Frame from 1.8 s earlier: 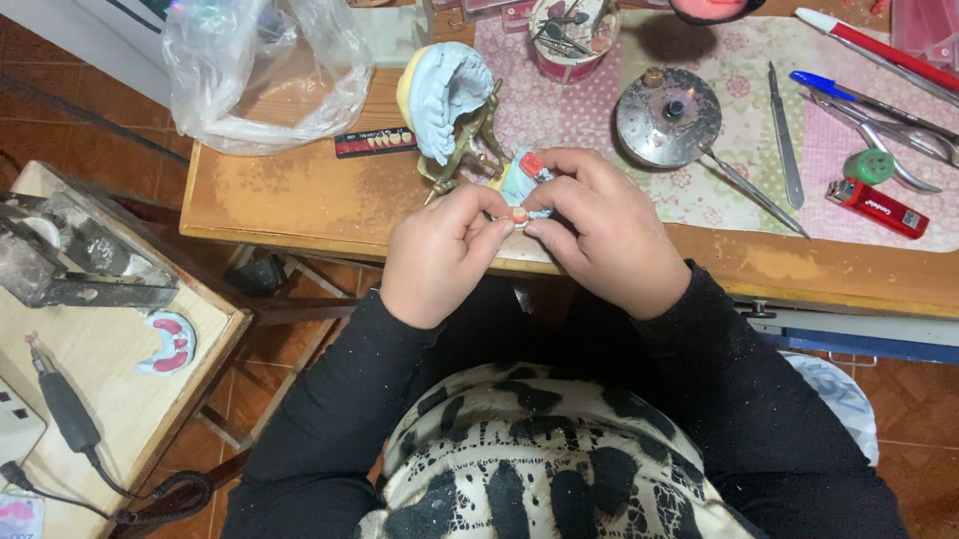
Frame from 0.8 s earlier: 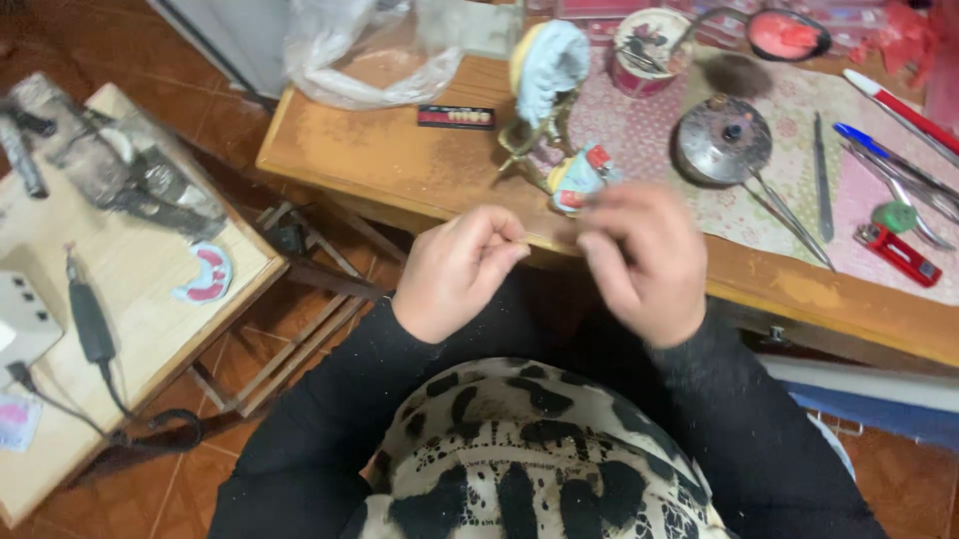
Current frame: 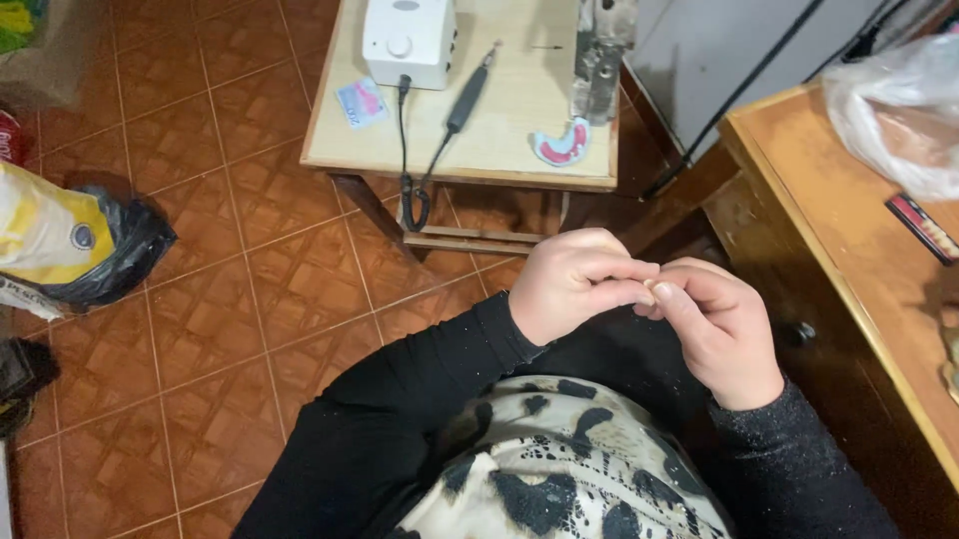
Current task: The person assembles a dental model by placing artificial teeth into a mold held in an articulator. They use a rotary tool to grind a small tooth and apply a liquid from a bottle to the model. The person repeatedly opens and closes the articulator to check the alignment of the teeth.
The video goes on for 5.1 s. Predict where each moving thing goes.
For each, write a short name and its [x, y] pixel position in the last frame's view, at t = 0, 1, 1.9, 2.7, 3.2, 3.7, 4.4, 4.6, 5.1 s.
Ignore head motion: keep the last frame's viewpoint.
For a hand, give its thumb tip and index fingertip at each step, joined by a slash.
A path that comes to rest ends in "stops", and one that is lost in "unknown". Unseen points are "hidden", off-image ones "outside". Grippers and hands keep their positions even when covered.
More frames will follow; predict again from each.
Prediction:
small artificial tooth: [650, 284] hidden hidden hidden [544, 232] [531, 216] [539, 219] stops
dark gray rotary tool handpiece: [470, 93] [421, 90] [562, 200] [567, 238] [571, 238] [576, 217] [563, 232] stops
left hand: [644, 294]/[649, 272] [430, 141]/[430, 136] [412, 97]/[409, 97] [526, 227]/[528, 212] [537, 232]/[542, 212] [529, 223]/[535, 209] [537, 222]/[540, 200] stops
right hand: [658, 287]/[646, 299] [463, 148]/[451, 166] [542, 184]/[546, 183] [532, 223]/[530, 238] [550, 225]/[551, 236] [563, 221]/[558, 220] [536, 239]/[555, 242] [538, 237]/[552, 242] [544, 234]/[561, 243]

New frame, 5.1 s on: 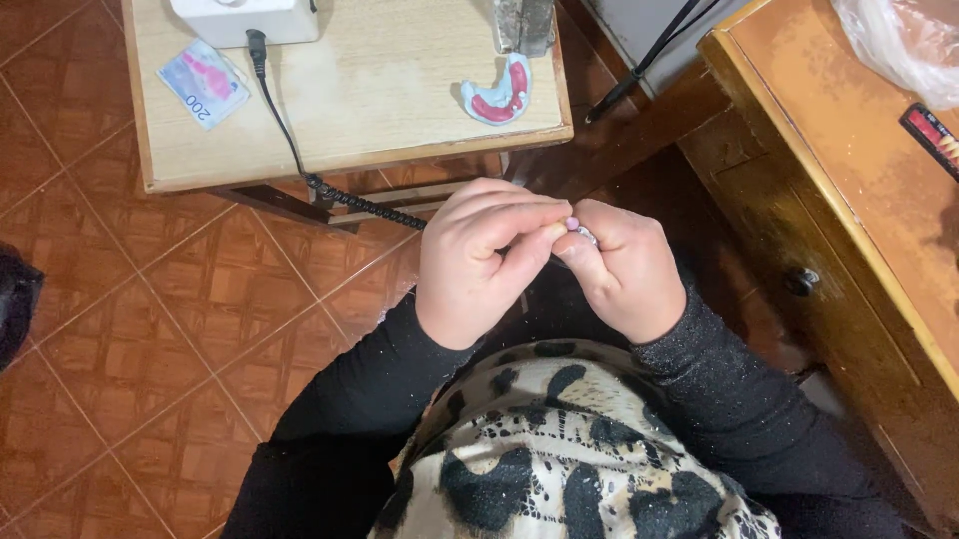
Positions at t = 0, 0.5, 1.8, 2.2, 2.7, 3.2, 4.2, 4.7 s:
small artificial tooth: [560, 225] [551, 222] [561, 244] [557, 247] [555, 244] [561, 237] [556, 230] [564, 237]
dark gray rotary tool handpiece: [587, 237] [608, 245] [587, 251] [583, 251] [584, 251] [585, 246] [613, 239] [623, 240]
left hand: [558, 230]/[561, 209] [546, 227]/[550, 210] [562, 251]/[568, 225] [558, 253]/[559, 231] [551, 252]/[555, 230] [553, 244]/[562, 221] [551, 238]/[553, 221] [561, 244]/[560, 231]
right hand: [554, 235]/[572, 241] [559, 236]/[564, 235] [548, 268]/[576, 256] [544, 268]/[572, 257] [544, 267]/[576, 256] [544, 259]/[578, 253] [560, 243]/[579, 242] [571, 237]/[569, 233]

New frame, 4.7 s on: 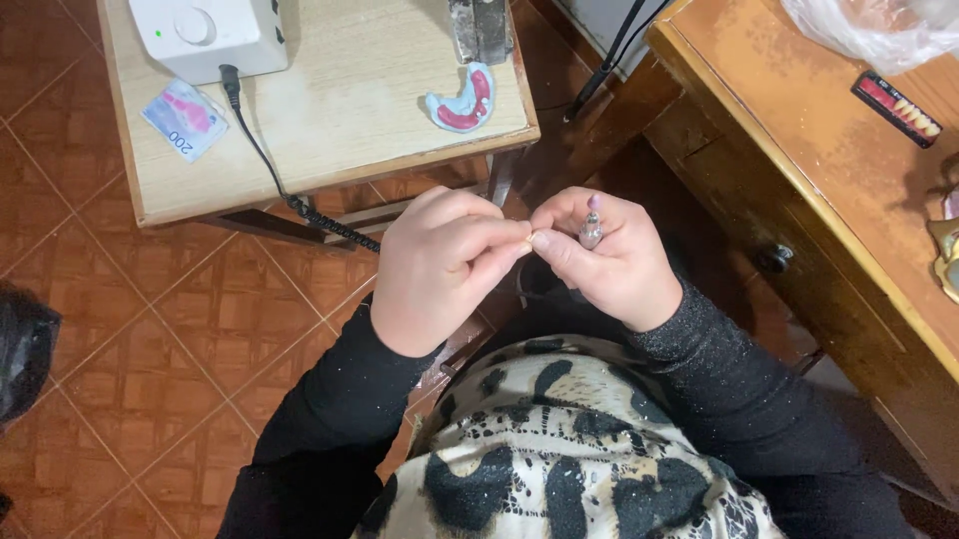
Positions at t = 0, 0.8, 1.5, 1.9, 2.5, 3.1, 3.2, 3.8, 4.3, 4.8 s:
dark gray rotary tool handpiece: [589, 237] [590, 254] [568, 259] [561, 254] stops
left hand: [524, 245]/[521, 232] [538, 257]/[541, 229] [519, 250]/[523, 230] stops
right hand: [539, 238]/[537, 234] [554, 241]/[545, 254] [528, 270]/[545, 262] [516, 272]/[555, 260] stops

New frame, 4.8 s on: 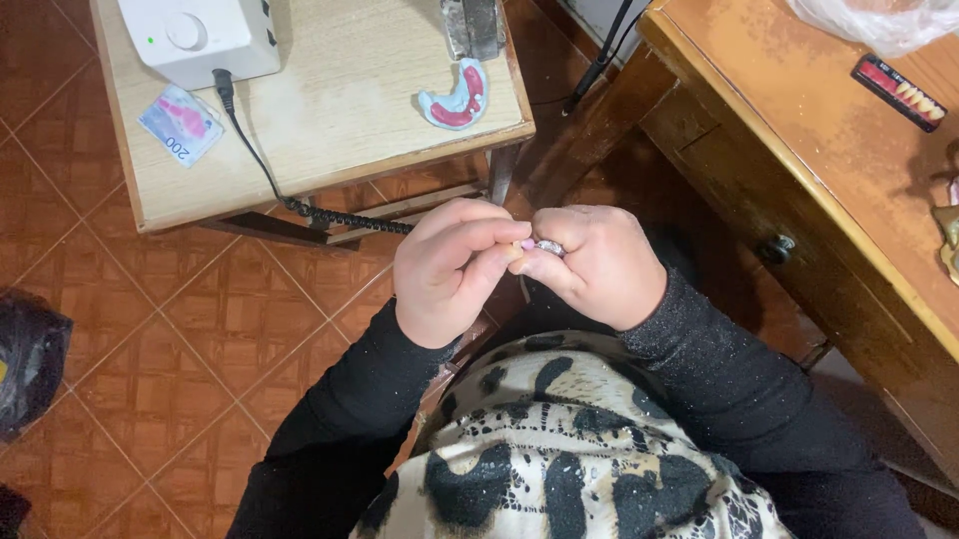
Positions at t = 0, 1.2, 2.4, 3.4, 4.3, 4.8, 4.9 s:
dark gray rotary tool handpiece: [550, 247] [550, 250] [547, 249] [619, 224] [654, 222] [692, 237] [695, 235]
left hand: [513, 247]/[519, 228] [514, 250]/[517, 233] [510, 246]/[516, 229] [381, 101]/[370, 106] [315, 88]/[299, 87] [347, 106]/[325, 123] [350, 91]/[341, 106]
right hand: [507, 264]/[548, 257] [505, 267]/[546, 255] [503, 265]/[548, 254] [584, 221]/[569, 215] [595, 219]/[586, 228] [624, 231]/[611, 238] [622, 223]/[612, 231]

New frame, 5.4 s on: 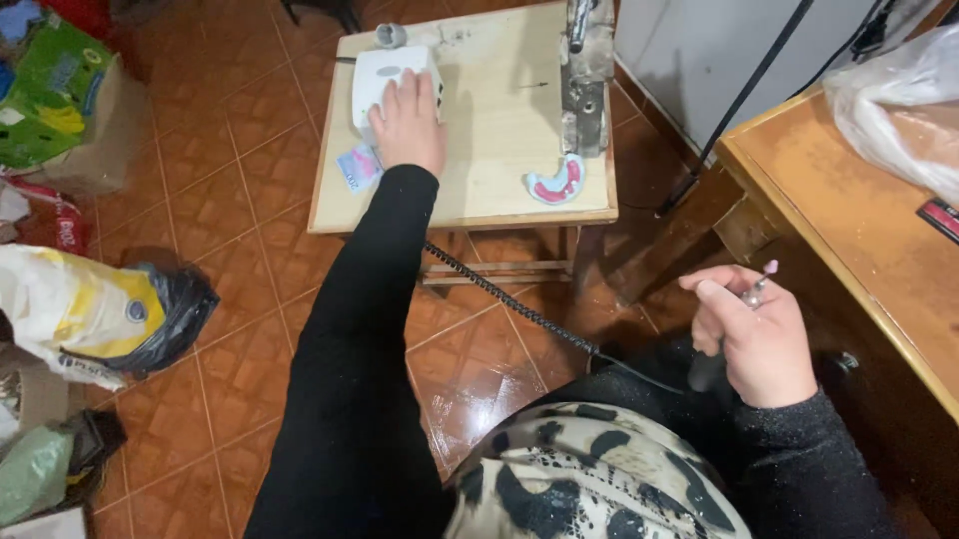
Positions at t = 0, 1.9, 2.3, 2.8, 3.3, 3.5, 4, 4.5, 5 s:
dark gray rotary tool handpiece: [734, 317] hidden hidden [441, 169] stops
brass articulator with blue dental casts: [953, 292] [953, 292] [953, 292] [950, 298] [887, 291] [849, 289] [875, 329] [883, 367] [861, 314]
left hand: [441, 126]/[431, 76] [570, 158]/[583, 127] outside outside outside outside outside outside outside/[942, 274]
right hand: [705, 285]/[690, 288] outside outside outside outside outside outside outside outside

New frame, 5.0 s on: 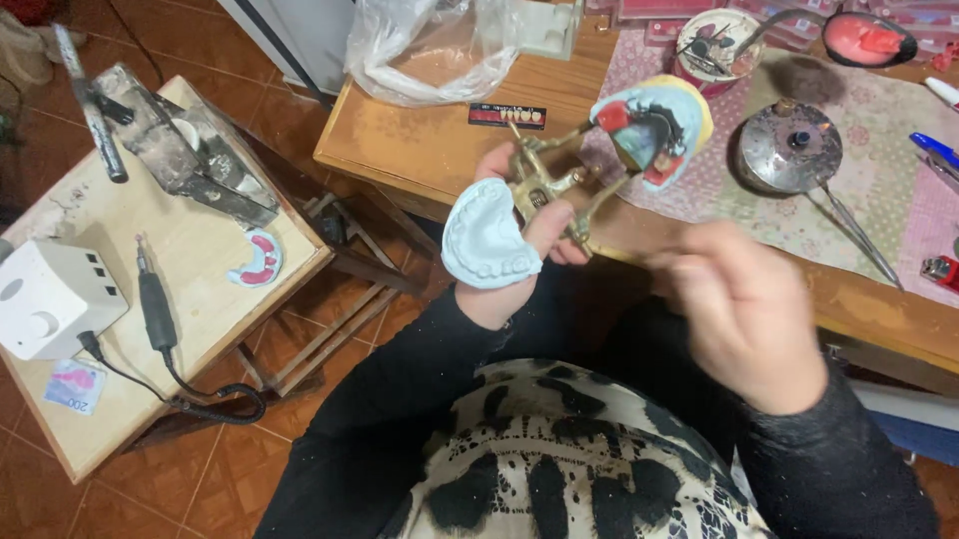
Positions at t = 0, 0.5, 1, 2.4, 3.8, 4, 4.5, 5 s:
brass articulator with blue dental casts: [557, 187] [449, 188] [368, 207] [332, 214] [336, 211] [328, 213] stops
flat metal scalpel: [647, 260] [445, 280] [376, 288] [345, 296] stops
left hand: [563, 208]/[530, 150] [468, 214]/[409, 157] [400, 222]/[339, 174] [369, 228]/[317, 188] [374, 226]/[323, 188] [369, 227]/[313, 188] stops
right hand: [685, 259]/[671, 261] [464, 308]/[476, 289] [403, 308]/[431, 290] [369, 303]/[403, 293] [367, 302]/[402, 285] [369, 308]/[397, 282] [363, 301]/[394, 286] [365, 299]/[398, 288]

